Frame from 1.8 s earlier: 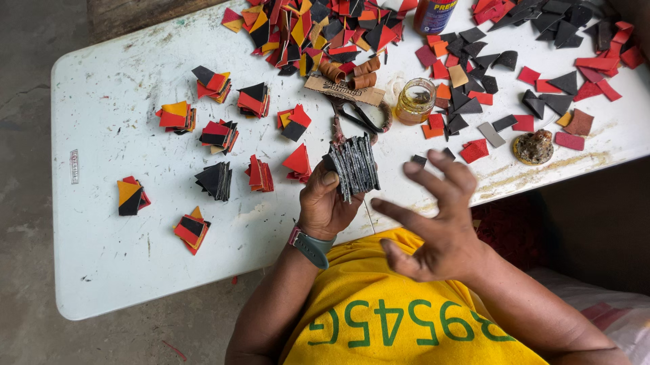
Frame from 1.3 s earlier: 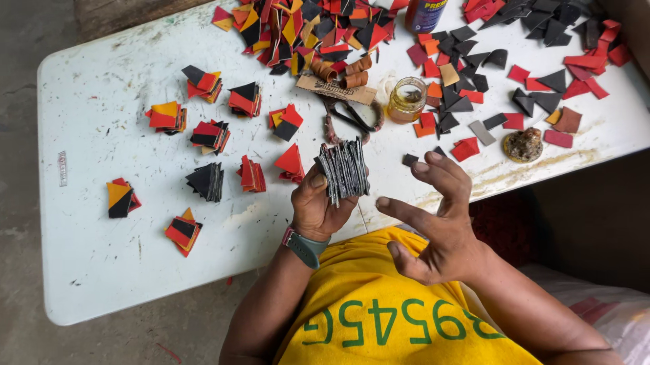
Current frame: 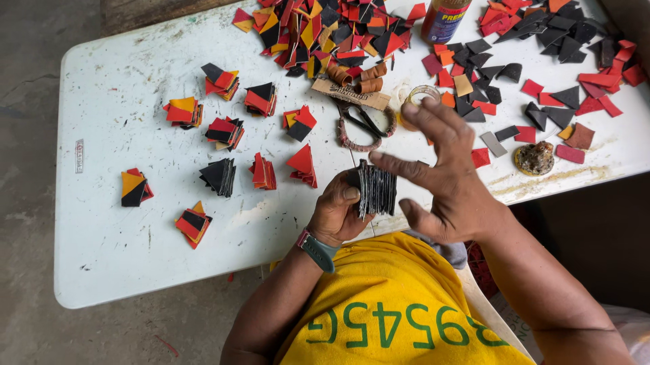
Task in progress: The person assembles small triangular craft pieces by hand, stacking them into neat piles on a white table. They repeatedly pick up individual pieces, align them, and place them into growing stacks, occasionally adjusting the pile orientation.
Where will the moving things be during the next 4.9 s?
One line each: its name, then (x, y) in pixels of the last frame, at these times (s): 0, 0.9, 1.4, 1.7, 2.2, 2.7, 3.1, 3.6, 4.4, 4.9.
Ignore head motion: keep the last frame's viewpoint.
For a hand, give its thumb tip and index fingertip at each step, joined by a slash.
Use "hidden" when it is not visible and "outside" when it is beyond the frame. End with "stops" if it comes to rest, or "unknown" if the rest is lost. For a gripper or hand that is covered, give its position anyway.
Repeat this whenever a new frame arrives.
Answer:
left hand: (354, 192)/(375, 174) (355, 190)/(372, 170) (347, 198)/(369, 176) (349, 198)/(369, 174) (355, 187)/(368, 170) (357, 188)/(371, 170) (353, 188)/(369, 168) (370, 206)/(374, 169) (347, 182)/(364, 166) (346, 202)/(368, 179)
right hand: (400, 205)/(376, 161) (397, 206)/(376, 167) (439, 128)/(431, 104) (432, 130)/(427, 114) (399, 204)/(372, 166) (394, 206)/(381, 183) (400, 217)/(383, 173) (423, 201)/(404, 173) (431, 214)/(427, 158) (431, 165)/(419, 117)

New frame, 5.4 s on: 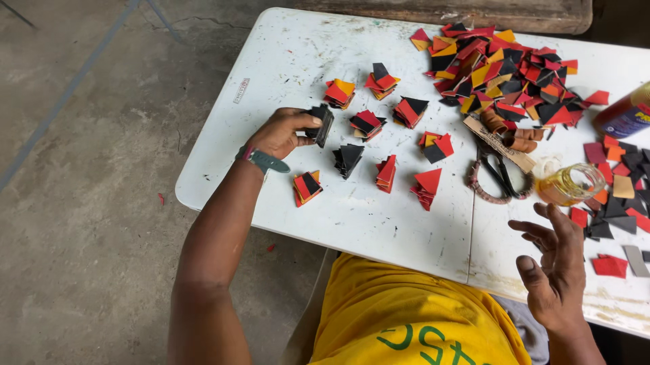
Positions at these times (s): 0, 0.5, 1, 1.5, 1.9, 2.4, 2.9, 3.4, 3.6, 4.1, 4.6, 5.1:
left hand: (316, 121)/(324, 119) (327, 131)/(325, 127) (317, 131)/(308, 109) (316, 115)/(313, 114) (311, 119)/(314, 115) (310, 118)/(312, 114) (309, 118)/(312, 111) (309, 109)/(312, 111) (309, 100)/(310, 106) (310, 111)/(310, 112) (310, 108)/(309, 114) (309, 105)/(309, 112)
right hand: (522, 257)/(553, 204) (514, 265)/(548, 210) (515, 266)/(547, 213) (510, 266)/(542, 212) (509, 264)/(538, 210) (509, 256)/(536, 209) (502, 257)/(526, 212) (500, 257)/(522, 214) (499, 257)/(520, 214) (488, 259)/(513, 214) (609, 206)/outside outside

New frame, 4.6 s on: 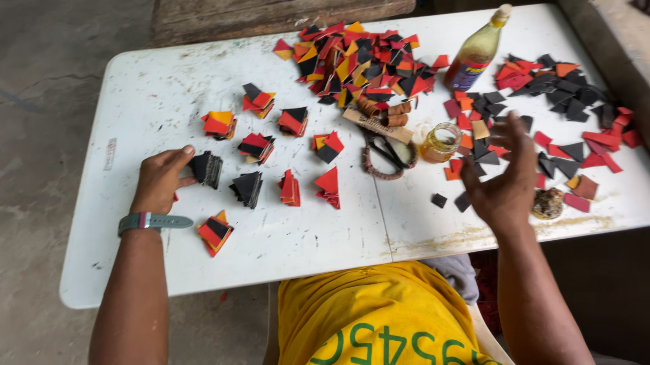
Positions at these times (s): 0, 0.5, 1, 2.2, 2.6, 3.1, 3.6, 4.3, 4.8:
stack of black leather pieces: (206, 169) (207, 169) (209, 168) (202, 171) (202, 171) (199, 177) (182, 178) stops
small glass glue jar: (440, 143) (440, 143) (440, 143) (440, 143) (438, 145) (242, 113) (161, 139) (156, 150) (157, 159)
glue-crusted jar lid: (546, 204) (551, 197) (532, 148) (447, 136) (452, 137) (238, 95) (149, 128) (146, 142) (150, 152)
left hand: (190, 149)/(194, 153) (188, 145)/(194, 151) (187, 146)/(193, 152) (185, 145)/(194, 151) (186, 144)/(193, 150) (175, 149)/(189, 149) (135, 151)/(147, 148) (123, 157)/(131, 156) (124, 157)/(134, 155)
right hand: (468, 161)/(518, 116) (533, 204)/(577, 158) (520, 167)/(557, 107) (445, 157)/(453, 93) (442, 160)/(450, 101) (256, 130)/(226, 55) (166, 152)/(138, 87) (163, 164)/(127, 103) (164, 176)/(121, 118)

